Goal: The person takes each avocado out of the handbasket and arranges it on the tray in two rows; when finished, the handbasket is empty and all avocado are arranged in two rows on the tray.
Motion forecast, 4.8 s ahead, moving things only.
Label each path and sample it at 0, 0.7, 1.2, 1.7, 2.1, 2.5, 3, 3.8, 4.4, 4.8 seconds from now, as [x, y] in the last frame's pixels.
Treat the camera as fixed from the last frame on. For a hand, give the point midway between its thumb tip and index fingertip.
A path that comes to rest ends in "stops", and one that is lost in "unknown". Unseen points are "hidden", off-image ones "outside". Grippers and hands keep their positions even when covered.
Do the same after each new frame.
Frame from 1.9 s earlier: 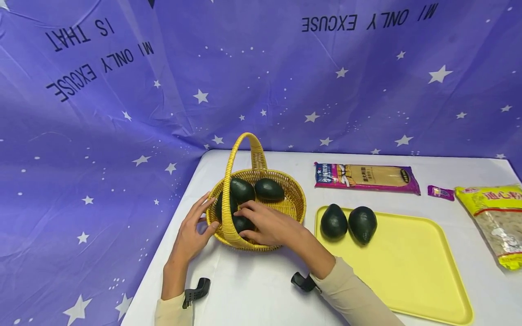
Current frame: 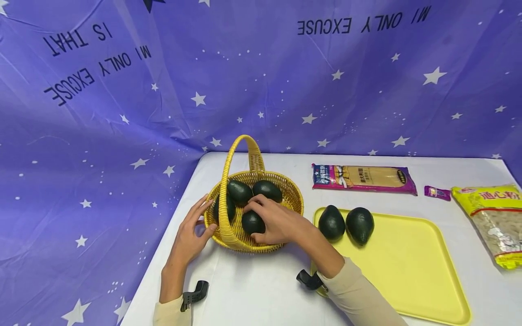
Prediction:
dark green avocado: [254, 223] [263, 219] [270, 215] [278, 213] [287, 214] [293, 213] [303, 211] [320, 211] [333, 211] [343, 210]
right hand: [247, 225] [258, 223] [264, 219] [271, 217] [280, 217] [286, 217] [296, 216] [315, 217] [329, 217] [339, 216]

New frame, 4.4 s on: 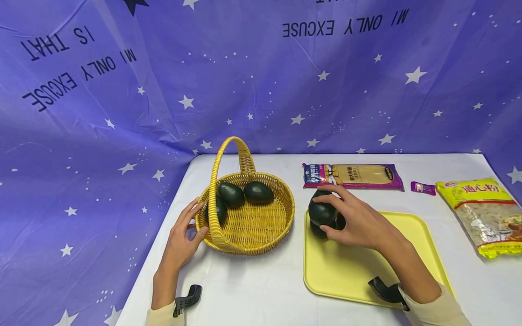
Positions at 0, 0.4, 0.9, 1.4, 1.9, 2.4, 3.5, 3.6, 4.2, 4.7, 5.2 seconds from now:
dark green avocado: [323, 209] [332, 208] [347, 209] [360, 209] [370, 212] [381, 214] [384, 226] stops
right hand: [319, 215] [329, 214] [343, 216] [357, 217] [366, 219] [376, 221] [379, 233] [379, 234] [377, 233] [377, 232] [376, 229]

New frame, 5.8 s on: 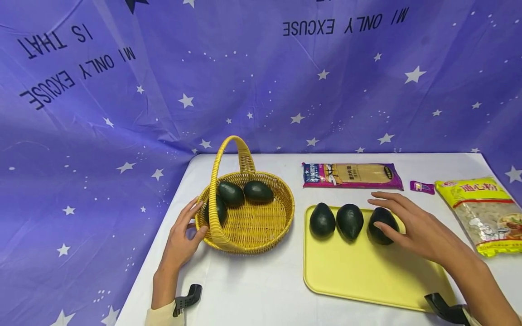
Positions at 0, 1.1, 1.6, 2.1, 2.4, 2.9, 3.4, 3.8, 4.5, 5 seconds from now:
right hand: [373, 215] [330, 208] [312, 206] [298, 205] [291, 206] [280, 205] [269, 206] [263, 204] [254, 199] [249, 194]

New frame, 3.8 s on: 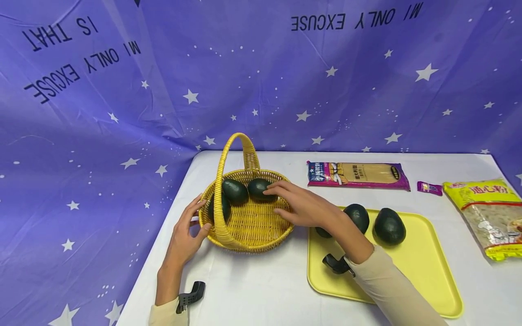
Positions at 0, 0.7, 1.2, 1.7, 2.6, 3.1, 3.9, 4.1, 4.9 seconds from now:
dark green avocado: [262, 190] [262, 190] [261, 191] [260, 192] [260, 197] [261, 197] [270, 196] [274, 195] [287, 199]
right hand: [268, 203] [259, 198] [253, 192] [253, 193] [253, 199] [253, 199] [262, 196] [266, 196] [279, 199]

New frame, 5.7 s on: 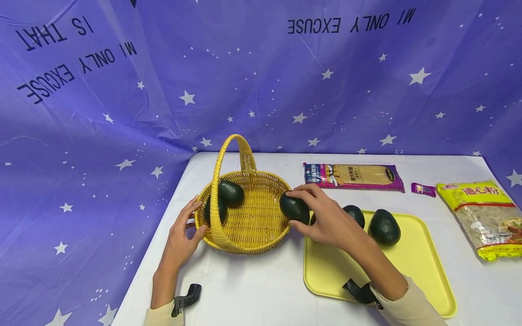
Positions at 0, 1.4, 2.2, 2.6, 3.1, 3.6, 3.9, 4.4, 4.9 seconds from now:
dark green avocado: [294, 208] [315, 235] [319, 251] [321, 257] [321, 258] [321, 259] [319, 263] stops
right hand: [287, 209] [308, 237] [314, 253] [316, 257] [315, 260] [315, 259] [317, 258] [315, 245] [306, 234]

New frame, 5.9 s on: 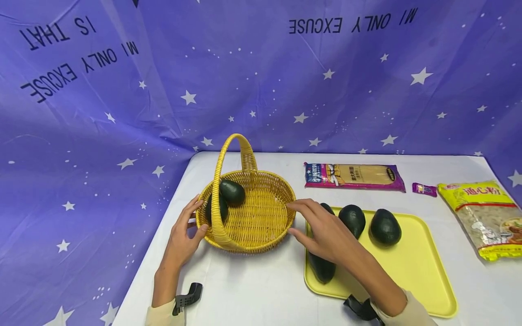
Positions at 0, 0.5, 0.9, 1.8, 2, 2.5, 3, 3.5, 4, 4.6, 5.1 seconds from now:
dark green avocado: [232, 193] [232, 193] [232, 193] [232, 193] [232, 193] [232, 193] [232, 193] [231, 194] [232, 198] [235, 203] [244, 202]
right hand: [286, 220] [273, 211] [268, 208] [252, 199] [247, 197] [239, 196] [232, 194] [228, 195] [226, 198] [228, 205] [236, 203]

